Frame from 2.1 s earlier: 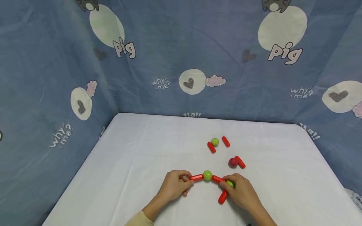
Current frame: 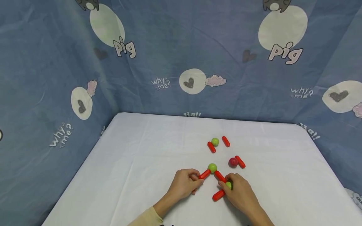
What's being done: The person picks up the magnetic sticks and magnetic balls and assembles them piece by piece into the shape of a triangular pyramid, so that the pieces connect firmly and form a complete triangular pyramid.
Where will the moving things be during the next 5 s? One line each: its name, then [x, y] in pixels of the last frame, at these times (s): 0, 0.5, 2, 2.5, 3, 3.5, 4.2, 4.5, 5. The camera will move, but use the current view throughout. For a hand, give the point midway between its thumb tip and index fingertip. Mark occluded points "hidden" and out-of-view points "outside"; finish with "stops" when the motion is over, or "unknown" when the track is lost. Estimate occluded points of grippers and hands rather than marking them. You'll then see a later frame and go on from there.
red magnetic stick: [204, 175] [206, 175] [216, 181] stops
green magnetic ball: [213, 168] [214, 169] [228, 180] stops
red magnetic stick: [220, 176] [221, 178] [230, 197] stops
green magnetic ball: [228, 186] [229, 187] [232, 209] stops
red magnetic stick: [218, 195] [219, 197] [218, 206] stops
left hand: [197, 179] [198, 180] [206, 182] [205, 178] [202, 148] [208, 139] [211, 138] [211, 140] [212, 141]

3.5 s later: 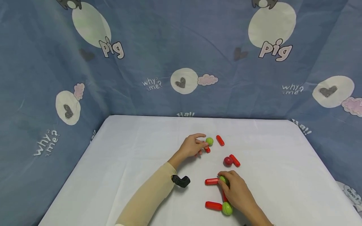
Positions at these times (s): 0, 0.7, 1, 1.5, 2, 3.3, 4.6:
green magnetic ball: [209, 142] [210, 141] [210, 141] [211, 142] [203, 139] [199, 182] [200, 183]
left hand: [202, 139] [205, 138] [205, 139] [206, 141] [199, 138] [196, 182] [198, 183]

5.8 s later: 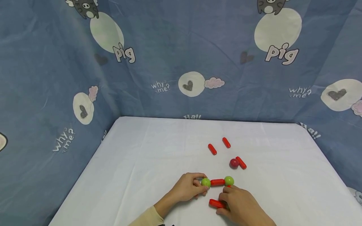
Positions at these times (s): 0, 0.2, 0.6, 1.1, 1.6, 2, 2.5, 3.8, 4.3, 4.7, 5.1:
red magnetic stick: [218, 183] [218, 183] [217, 182] [217, 182] [217, 182] [217, 182] [218, 182] [217, 182] [212, 184] stops
green magnetic ball: [229, 181] [229, 181] [229, 180] [229, 180] [228, 179] [228, 180] [229, 179] [227, 178] [220, 176] [217, 175] [217, 175]
red magnetic stick: [217, 204] [216, 202] [215, 200] [216, 197] [218, 195] [217, 194] [217, 194] [217, 194] stops
green magnetic ball: [206, 183] [206, 183] [206, 183] [206, 184] [206, 184] [206, 184] [207, 185] [206, 186] [203, 191] stops
left hand: [203, 183] [203, 183] [203, 183] [203, 183] [203, 184] [203, 185] [204, 186] [203, 187] [200, 191] stops
right hand: [213, 210] [212, 208] [211, 204] [211, 201] [212, 200] [213, 200] [212, 199] [211, 199] [210, 198] [209, 198] [210, 187]

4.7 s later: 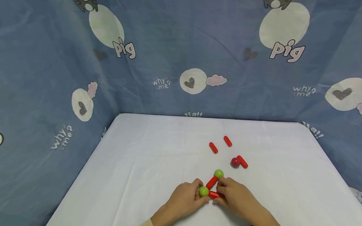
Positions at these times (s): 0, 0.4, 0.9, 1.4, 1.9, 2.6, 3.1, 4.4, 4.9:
red magnetic stick: [243, 162] [243, 162] [243, 162] [243, 162] [243, 162] [243, 162] [244, 160] [246, 155] [247, 153]
right hand: [210, 198] [212, 187] [240, 160] [242, 162] [240, 164] [238, 165] [239, 164] [243, 159] [245, 155]

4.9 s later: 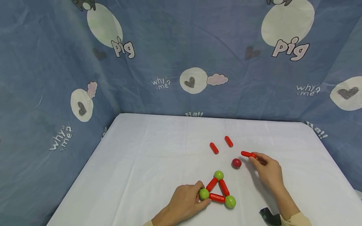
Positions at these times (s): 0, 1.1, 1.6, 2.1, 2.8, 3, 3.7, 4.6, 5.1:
red magnetic stick: [248, 154] [252, 152] [248, 153] [239, 157] [232, 161] [229, 163] [224, 166] [221, 170] [221, 171]
right hand: [246, 156] [248, 149] [244, 149] [236, 154] [227, 158] [225, 160] [219, 164] [214, 169] [214, 171]

